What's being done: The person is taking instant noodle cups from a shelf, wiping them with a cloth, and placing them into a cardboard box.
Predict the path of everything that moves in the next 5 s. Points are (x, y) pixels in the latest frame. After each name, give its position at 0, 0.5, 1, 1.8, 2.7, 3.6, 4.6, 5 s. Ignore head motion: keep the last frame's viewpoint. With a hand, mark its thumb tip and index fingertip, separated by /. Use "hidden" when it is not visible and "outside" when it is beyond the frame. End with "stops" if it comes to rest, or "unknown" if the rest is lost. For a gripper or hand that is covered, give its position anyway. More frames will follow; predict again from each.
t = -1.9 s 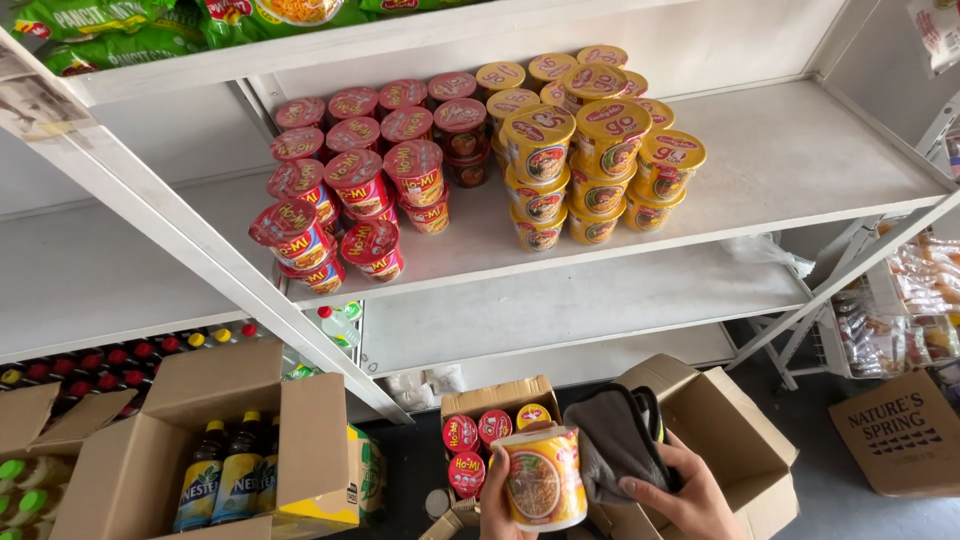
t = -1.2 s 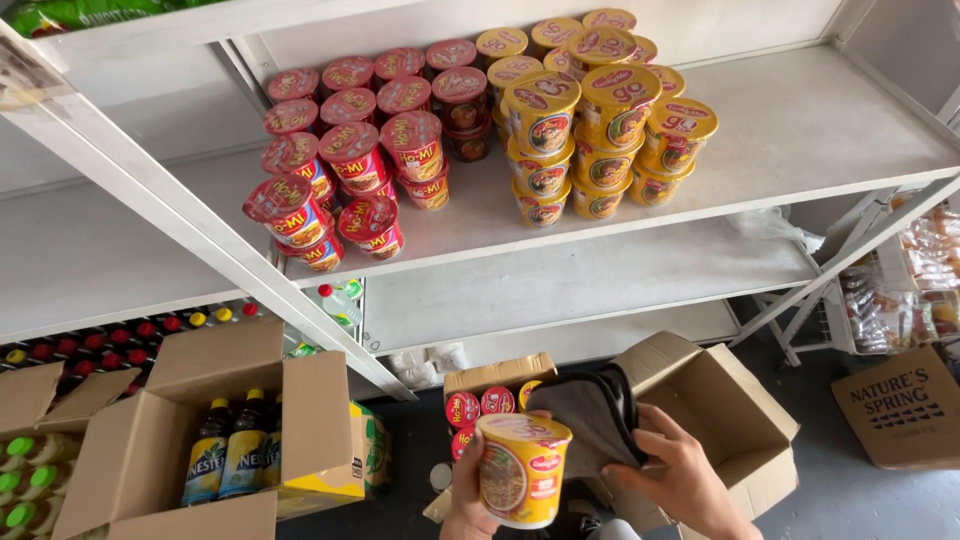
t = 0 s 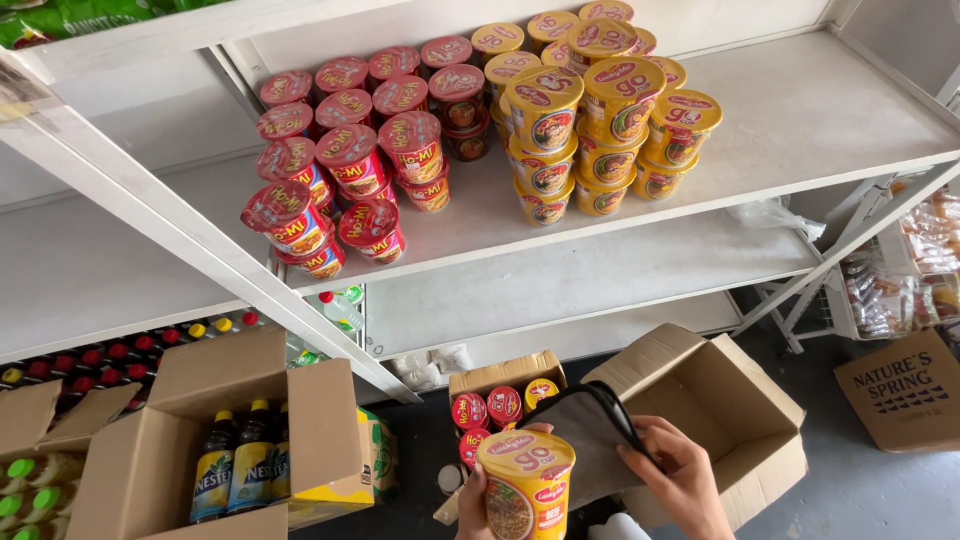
yellow Lucky Me noodle cup: (526, 486) (557, 477) (570, 418) (659, 390) (672, 390) (641, 382) (510, 469) (496, 480)
gray cloth with black trim: (588, 436) (624, 468) (610, 421) (651, 379) (671, 387) (663, 373) (587, 451) (527, 424)
left hand: (471, 459)/(532, 426) (517, 462)/(565, 429) (564, 407)/(540, 386) (633, 392)/(619, 353) (711, 390)/(651, 369) (678, 398)/(611, 356) (546, 467)/(481, 466) (530, 480)/(464, 477)
right hand: (627, 453)/(662, 467) (645, 464)/(617, 413) (626, 440)/(628, 365) (693, 353)/(646, 347) (717, 391)/(692, 348) (712, 340)/(680, 339) (570, 434)/(561, 416) (509, 419)/(511, 391)

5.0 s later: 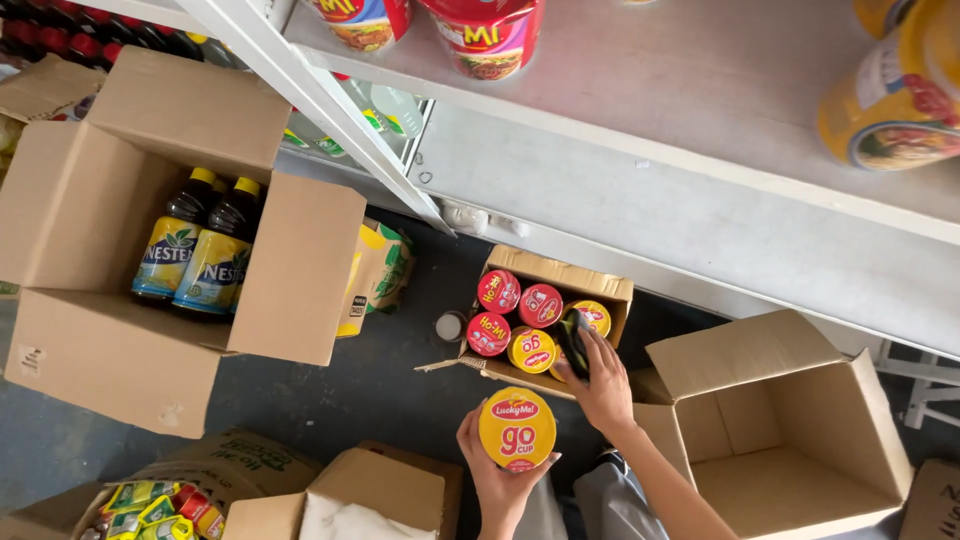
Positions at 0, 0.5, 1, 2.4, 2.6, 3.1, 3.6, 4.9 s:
yellow Lucky Me noodle cup: (516, 430) (544, 416) (738, 438) outside outside outside outside outside
gray cloth with black trim: (571, 343) (551, 306) (551, 306) (551, 306) (551, 306) (551, 306) hidden hidden
left hand: (555, 454)/(482, 405) (557, 436)/(521, 387) (730, 485)/(673, 383) outside outside outside outside outside
right hand: (565, 361)/(585, 330) (589, 433)/(587, 392) (791, 457)/(791, 418) outside outside outside outside outside

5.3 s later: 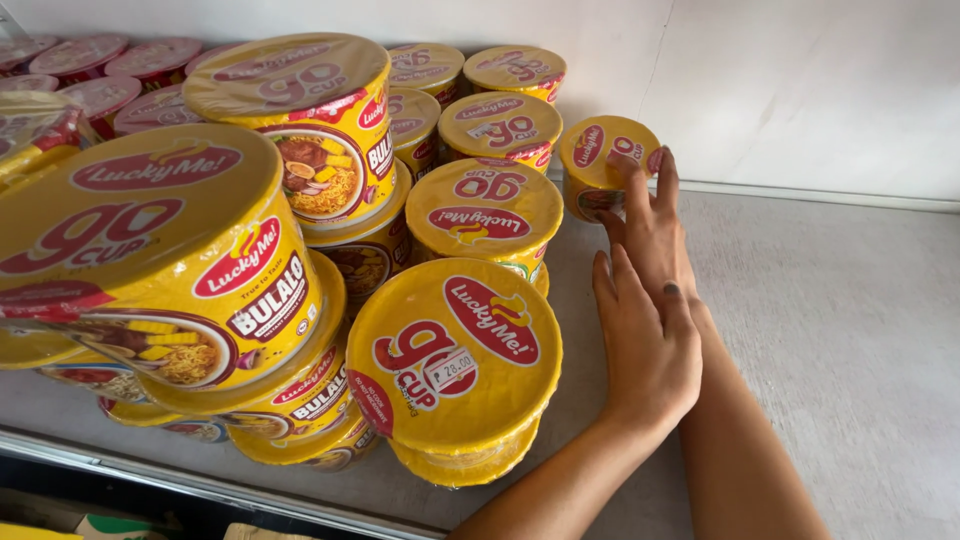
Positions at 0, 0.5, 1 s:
right hand: (613, 216)/(618, 163) (602, 220)/(622, 148) (603, 218)/(651, 136)

